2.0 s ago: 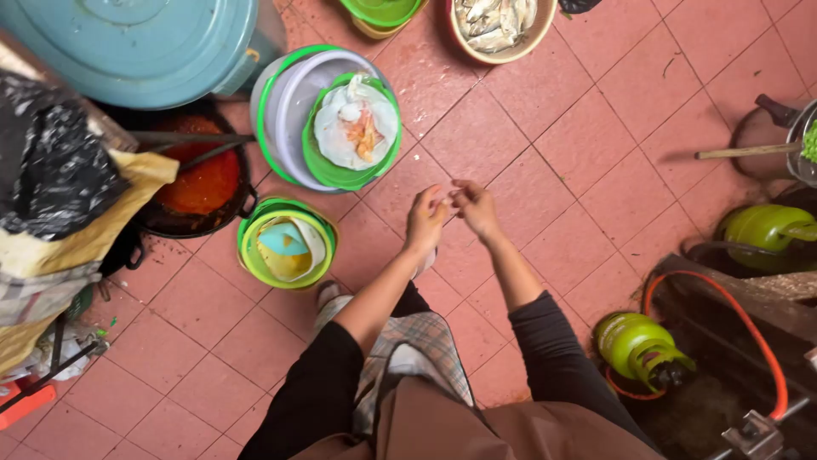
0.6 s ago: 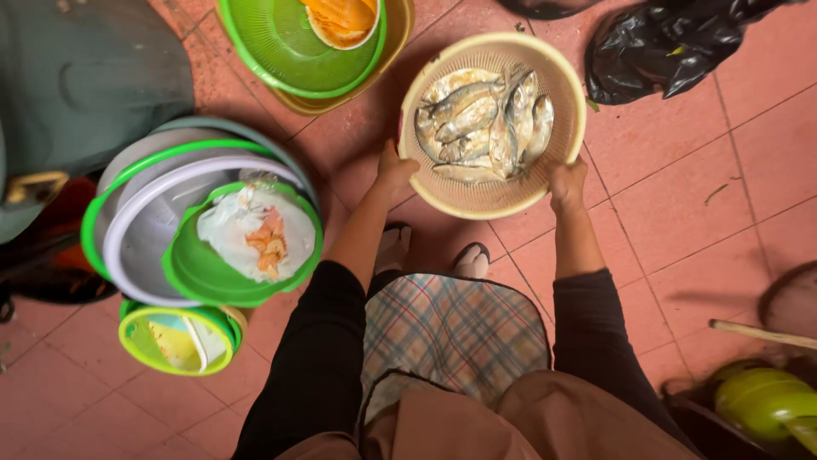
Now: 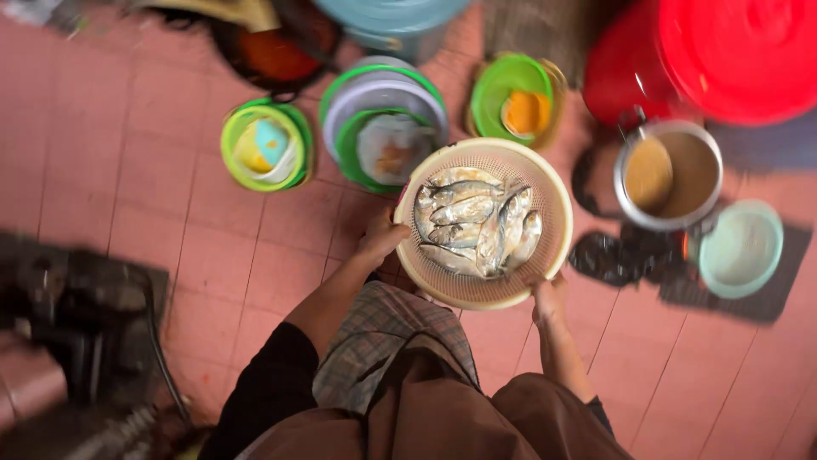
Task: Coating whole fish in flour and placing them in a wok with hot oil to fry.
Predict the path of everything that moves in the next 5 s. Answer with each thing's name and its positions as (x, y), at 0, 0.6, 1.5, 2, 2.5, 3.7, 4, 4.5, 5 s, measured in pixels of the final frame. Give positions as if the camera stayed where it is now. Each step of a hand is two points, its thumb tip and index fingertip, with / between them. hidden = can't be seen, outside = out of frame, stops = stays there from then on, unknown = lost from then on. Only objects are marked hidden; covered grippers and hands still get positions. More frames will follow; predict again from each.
cream plastic colander: (484, 224) (174, 211) outside outside outside outside outside outside outside
whole silver fish: (449, 259) (449, 259) (449, 259) (449, 259) (449, 259) outside outside outside outside
left hand: (407, 229)/(404, 213) (138, 270)/(143, 252) outside outside outside outside outside outside outside
right hand: (531, 276)/(535, 265) (299, 212)/(301, 191) outside outside outside outside outside outside outside

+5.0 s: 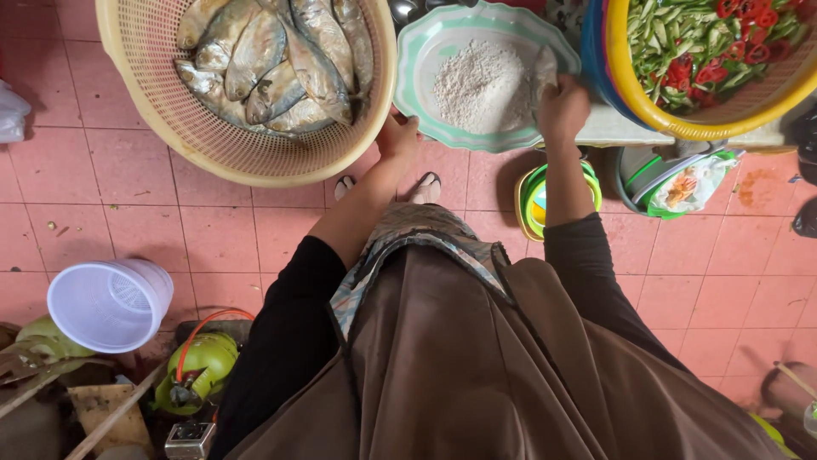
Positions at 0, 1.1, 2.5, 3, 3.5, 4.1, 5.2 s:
whole silver fish: (544, 77) (496, 74) (501, 72) (499, 64) (509, 70) (501, 65) (505, 74)
left hand: (417, 118)/(404, 112) (423, 141)/(408, 134) stops
right hand: (551, 84)/(555, 78) (512, 93)/(512, 74) (503, 83)/(506, 61) (506, 89)/(517, 61) (497, 101)/(484, 92) (524, 102)/(521, 83) (525, 92)/(524, 73)

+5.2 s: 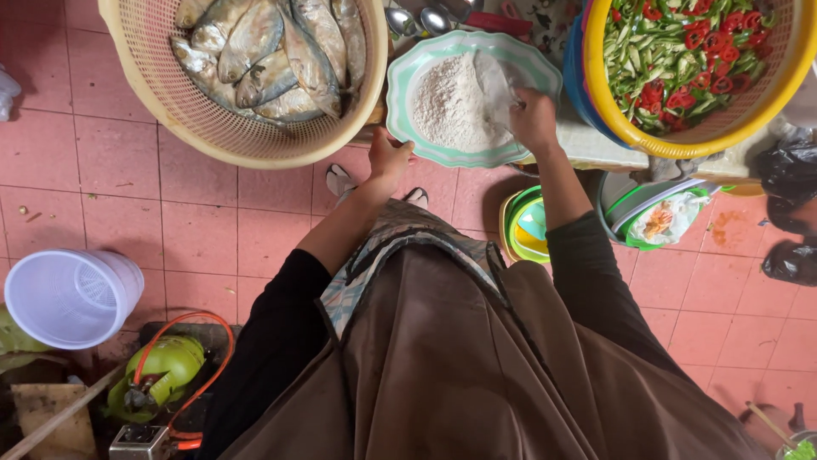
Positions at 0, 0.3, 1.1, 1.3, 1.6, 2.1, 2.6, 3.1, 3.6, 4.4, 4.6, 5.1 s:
whole silver fish: (311, 69) (311, 69) (311, 69) (311, 69) (312, 76) (329, 49) (506, 75) (295, 60) stops
whole silver fish: (220, 22) (220, 22) (220, 22) (220, 22) (220, 22) (220, 22) (220, 22) (220, 22) (219, 50) (223, 1) (341, 11) (480, 100)
left hand: (412, 144)/(397, 139) (412, 144)/(398, 139) (413, 145)/(398, 130) (410, 150)/(400, 135) (410, 159)/(401, 154) (415, 157)/(409, 150) (409, 147)/(400, 136) (409, 152)/(396, 133) (416, 152)/(414, 158) (419, 150)/(417, 153) (416, 145)/(401, 131) (401, 144)/(396, 142)
right hand: (513, 107)/(513, 90) (494, 130)/(498, 110) (497, 81)/(505, 62) (388, 44)/(385, 16) (307, 77)/(307, 39) (322, 59)/(323, 38) (510, 82)/(519, 67) (294, 60)/(283, 31) (243, 36)/(203, 16) outside outside (490, 102)/(501, 83)

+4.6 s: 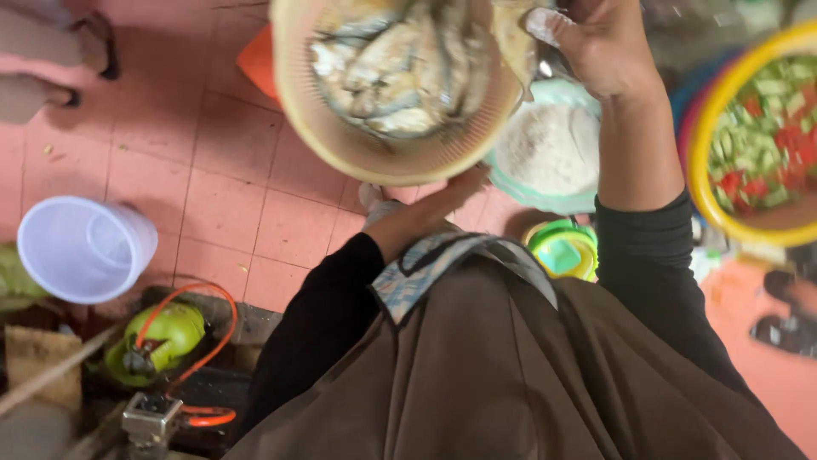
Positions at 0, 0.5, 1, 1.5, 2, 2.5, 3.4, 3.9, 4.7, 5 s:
whole silver fish: (513, 41) (571, 135) (568, 133) (563, 135) (565, 137) (573, 135) (563, 129) stops
right hand: (531, 23)/(528, 15) (584, 140)/(600, 125) (567, 146)/(588, 118) (573, 145)/(580, 120) (564, 154)/(573, 129) (577, 161)/(591, 142) (563, 142)/(574, 121) (560, 147)/(589, 123) (594, 145)/(618, 120) (589, 149)/(611, 130)

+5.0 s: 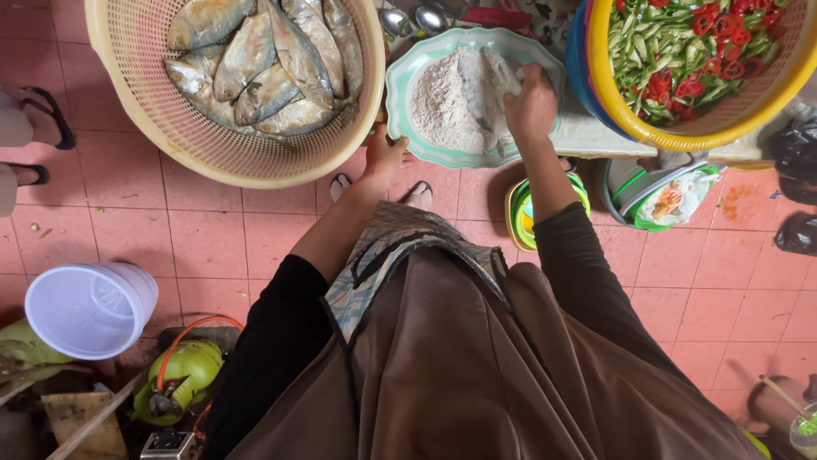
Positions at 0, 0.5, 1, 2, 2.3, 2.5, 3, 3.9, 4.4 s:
whole silver fish: (503, 77) (492, 73) (483, 103) (483, 103) (483, 103) (483, 103) (483, 103) hidden hidden
whole silver fish: (244, 56) (244, 56) (244, 56) (261, 79) (275, 23) (424, 23) (511, 91) (510, 99) (507, 104)
left hand: (407, 138)/(401, 134) (408, 138)/(401, 129) (410, 137)/(392, 123) (344, 144)/(340, 134) (383, 163)/(384, 156) (412, 154)/(411, 148) (406, 152)/(403, 144) (409, 150)/(403, 147) (413, 163)/(419, 161)
right hand: (506, 99)/(522, 72) (483, 94)/(482, 89) (491, 114)/(497, 90) (268, 71)/(244, 65) (291, 51)/(278, 38) (448, 50)/(446, 29) (506, 120)/(522, 92) (510, 125)/(519, 90) (527, 113)/(525, 91)

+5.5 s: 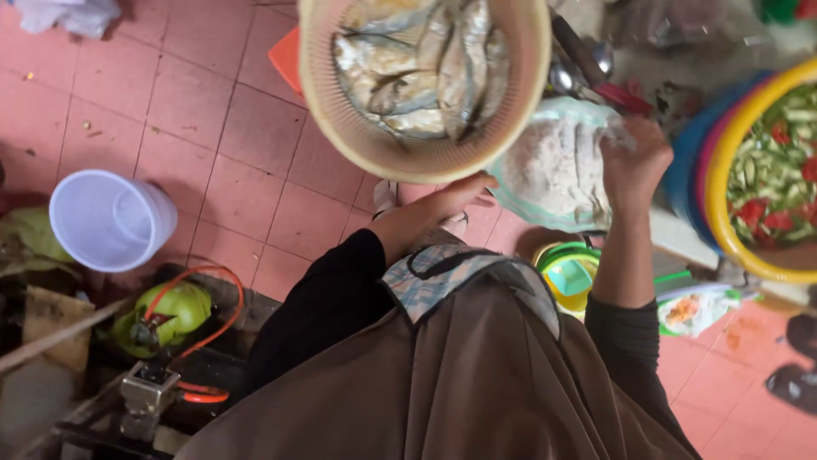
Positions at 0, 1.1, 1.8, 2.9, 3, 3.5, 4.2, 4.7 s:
whole silver fish: (590, 160) (590, 160) hidden (600, 149) (599, 147) (598, 151) (582, 152) (568, 142)
whole silver fish: (406, 93) (379, 91) hidden (576, 159) stops
left hand: (494, 178)/(494, 174) (489, 190)/(495, 190) (496, 178)/(498, 174) (489, 173)/(490, 156) stops
right hand: (608, 141)/(619, 127) (402, 93)/(374, 58) unknown

